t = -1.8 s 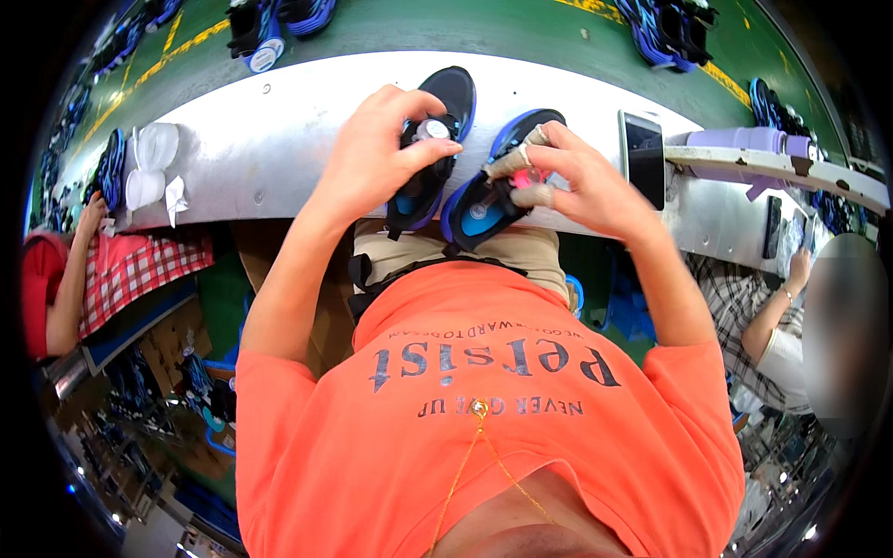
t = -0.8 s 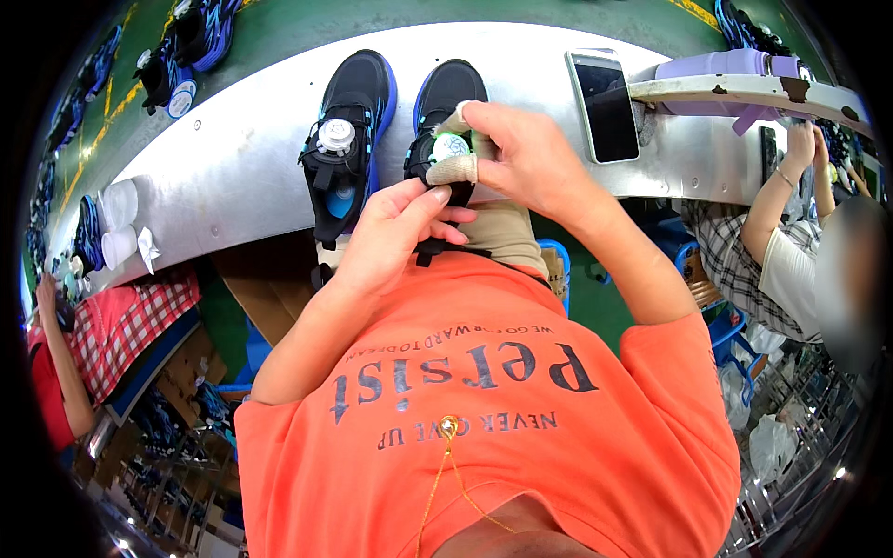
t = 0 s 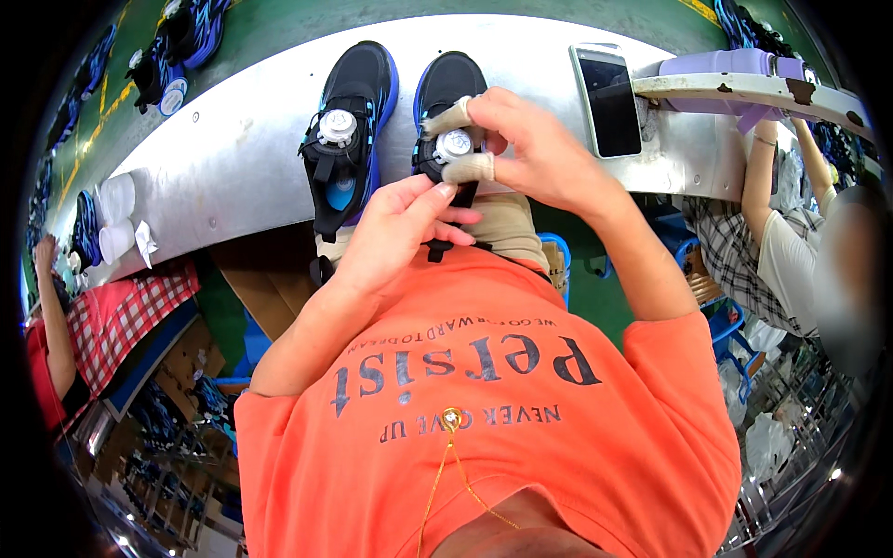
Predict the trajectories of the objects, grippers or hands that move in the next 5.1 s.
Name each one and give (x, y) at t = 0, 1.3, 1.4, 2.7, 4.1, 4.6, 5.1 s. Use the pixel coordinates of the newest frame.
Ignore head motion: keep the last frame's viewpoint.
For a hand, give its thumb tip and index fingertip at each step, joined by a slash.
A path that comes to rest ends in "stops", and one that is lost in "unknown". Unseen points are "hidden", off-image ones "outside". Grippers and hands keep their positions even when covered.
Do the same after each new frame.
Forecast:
black and blue dial sneaker with tag: (347, 131) (347, 131) (347, 131) (366, 152) (350, 155) (345, 153) (352, 159)
black and blue dial sneaker: (449, 139) (454, 137) (453, 137) (458, 163) stops
left hand: (446, 185)/(468, 191) (454, 175)/(475, 185) (453, 175)/(474, 185) (365, 148)/(378, 103) (315, 203)/(338, 202) (409, 246)/(405, 223) (346, 208)/(336, 170)
right hand: (459, 165)/(444, 129) (462, 159)/(450, 130) (460, 159)/(451, 130) (328, 87)/(319, 74) (367, 139)/(337, 119) (362, 148)/(351, 127) (365, 136)/(365, 129)

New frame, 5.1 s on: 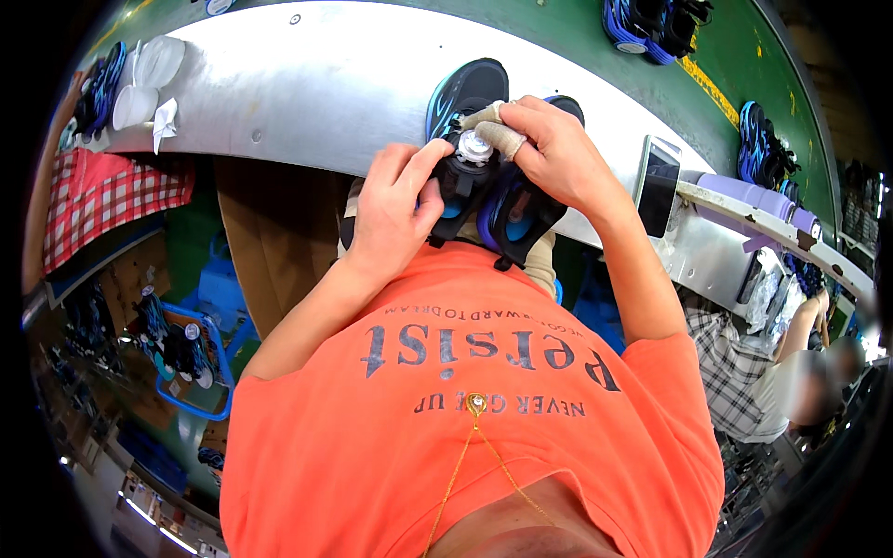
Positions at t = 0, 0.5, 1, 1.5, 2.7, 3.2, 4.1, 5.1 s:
black and blue dial sneaker with tag: (465, 144) (453, 155) (446, 53) outside stops
black and blue dial sneaker: (530, 188) (530, 188) (534, 116) outside stops
black and blue dial sneaker with tag: (629, 22) (629, 22) (629, 22) outside (483, 80) (483, 80) (467, 72) (475, 95)
black and blue dial sneaker: (674, 28) (674, 28) (674, 28) (661, 9) (544, 165) (552, 159) (522, 183) (522, 183)
left hand: (429, 184)/(448, 147) (426, 185)/(425, 166) (504, 124)/(497, 119) (622, 37)/(635, 7) (489, 134)/(494, 124) (509, 175)/(500, 185) (431, 58)/(439, 43) (461, 110)/(461, 124)
right hand: (491, 131)/(485, 124) (469, 156)/(458, 139) (617, 106)/(598, 94) (642, 44)/(657, 36) (529, 183)/(522, 142) (547, 182)/(538, 137) (547, 104)/(546, 54) (492, 97)/(493, 70)

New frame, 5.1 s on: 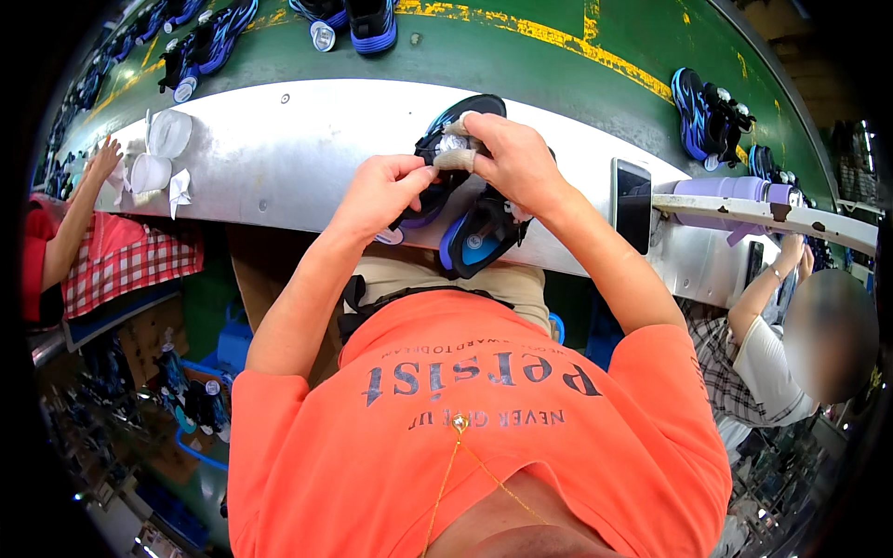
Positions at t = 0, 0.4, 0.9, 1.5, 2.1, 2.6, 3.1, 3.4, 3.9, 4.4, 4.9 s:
black and blue dial sneaker with tag: (444, 158) (443, 163) (443, 160) (438, 166) (422, 161) stops
black and blue dial sneaker: (488, 226) (488, 226) (488, 226) (500, 220) (510, 216) (514, 213) (514, 214) (512, 210) (480, 201) stops
left hand: (435, 173)/(437, 185) (434, 176)/(430, 185) (434, 180)/(430, 189) (458, 148)/(460, 135) (488, 240)/(498, 249) (495, 243)/(503, 254) (496, 239)/(506, 254) (497, 236)/(507, 257) (506, 258)/(520, 252) (479, 254)/(527, 173) (444, 168)/(496, 101)
right hand: (459, 156)/(455, 132) (456, 163)/(467, 146) (454, 160)/(453, 134) (512, 234)/(496, 196) (504, 232)/(498, 199) (512, 226)/(508, 197) (515, 232)/(507, 203) (505, 223)/(507, 197) (537, 215)/(529, 188) (710, 317)/(775, 208) unknown

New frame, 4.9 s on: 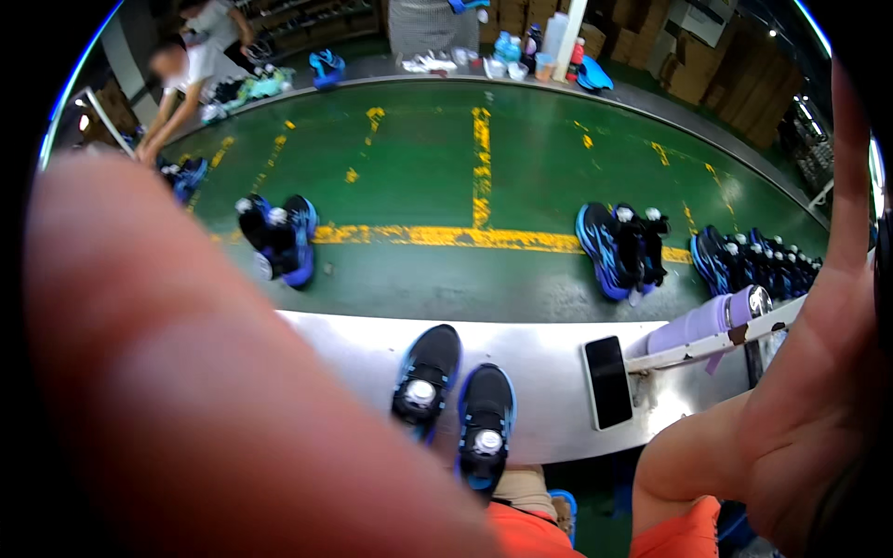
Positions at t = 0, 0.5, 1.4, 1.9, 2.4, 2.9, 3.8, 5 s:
black and blue dial sneaker with tag: (424, 385) (424, 385) (424, 385) (424, 385) (424, 385) (424, 385) (424, 385) (447, 387)
black and blue dial sneaker: (484, 430) (484, 430) (484, 430) (484, 430) (484, 430) (508, 426) (509, 424) (506, 440)
left hand: (478, 485)/(504, 409) (457, 525)/(466, 415) (437, 544)/(501, 503) unknown
right hand: (761, 491)/(835, 401) (754, 468)/(810, 375) (781, 447)/(824, 369) (798, 452)/(837, 385) (664, 410)/(660, 355) (516, 447)/(498, 425) (522, 449)/(507, 412) (458, 404)/(440, 381)

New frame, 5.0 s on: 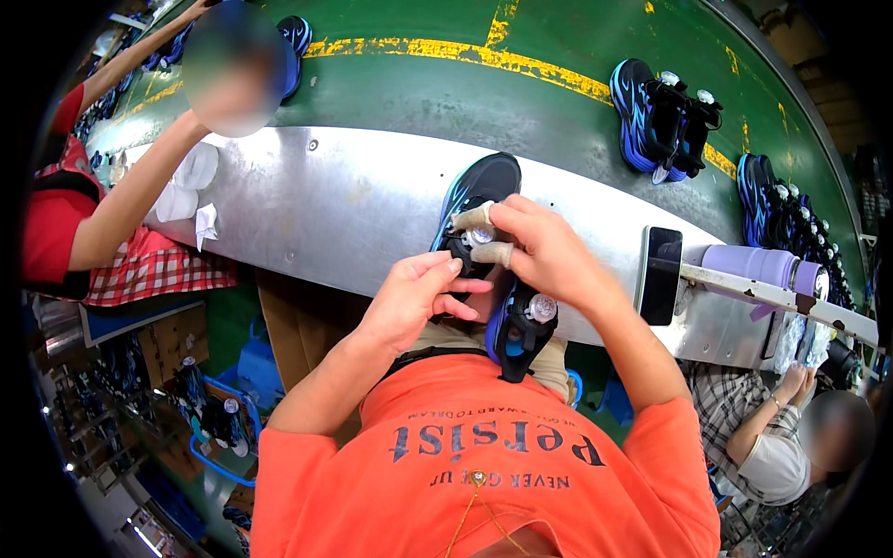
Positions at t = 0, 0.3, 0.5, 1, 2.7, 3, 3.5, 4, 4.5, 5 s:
black and blue dial sneaker with tag: (474, 230) (475, 229) (476, 229) (476, 228) (473, 120) (415, 24) (389, 22) stops
black and blue dial sneaker: (526, 310) (526, 310) (526, 310) (526, 310) (526, 180) (490, 49) (469, 45) stops
black and blue dial sneaker with tag: (640, 116) (640, 116) (640, 116) (640, 116) (640, 116) (640, 116) (498, 214) (489, 206) stops
black and blue dial sneaker: (689, 134) (689, 134) (689, 134) (689, 134) (689, 134) (689, 134) (573, 235) (551, 264) (559, 287) (566, 277)
left hand: (456, 260)/(478, 264) (451, 260)/(476, 260) (452, 258)/(477, 258) (457, 248)/(475, 256) (476, 163)/(494, 133) (490, 44)/(486, 21) (484, 253)/(477, 212) (506, 273)/(510, 249) (525, 249)/(520, 243) (541, 298)/(534, 302)
right hand: (484, 252)/(470, 221) (480, 250)/(471, 219) (474, 248)/(470, 214) (482, 245)/(468, 209) (603, 206)/(596, 192) (626, 147)/(644, 115) (494, 331)/(509, 302) (580, 288)/(551, 231) (555, 306)/(551, 269) (559, 286)/(556, 251)

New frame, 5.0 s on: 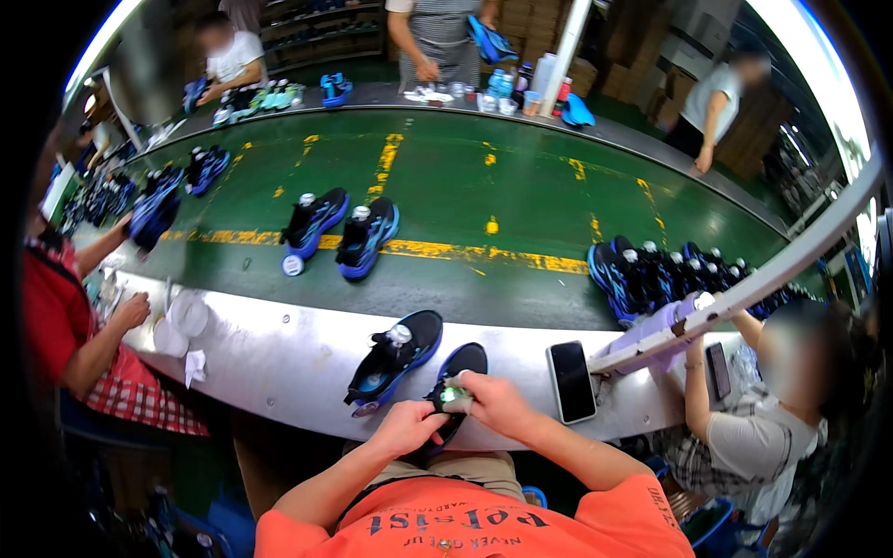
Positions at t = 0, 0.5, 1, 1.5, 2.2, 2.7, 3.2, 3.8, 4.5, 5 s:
black and blue dial sneaker with tag: (395, 360) (402, 356) (420, 382) (432, 380) (444, 378) (429, 391) (419, 378) stops
black and blue dial sneaker: (452, 396) (463, 418) (463, 418) (463, 418) (463, 418) (487, 416) (493, 403) (497, 395) stops
left hand: (446, 420)/(445, 426) (376, 369)/(378, 355) (408, 371)/(405, 366) (437, 390)/(427, 403) (446, 398)/(439, 404) (437, 389)/(438, 377) (482, 430)/(483, 438) (485, 420)/(495, 429) stops
right hand: (455, 406)/(445, 381) (472, 341)/(457, 330) (434, 387)/(415, 353) (449, 391)/(433, 370) (450, 381)/(454, 367) (492, 416)/(487, 398) (494, 418)/(489, 397) (493, 415)/(490, 392) stops

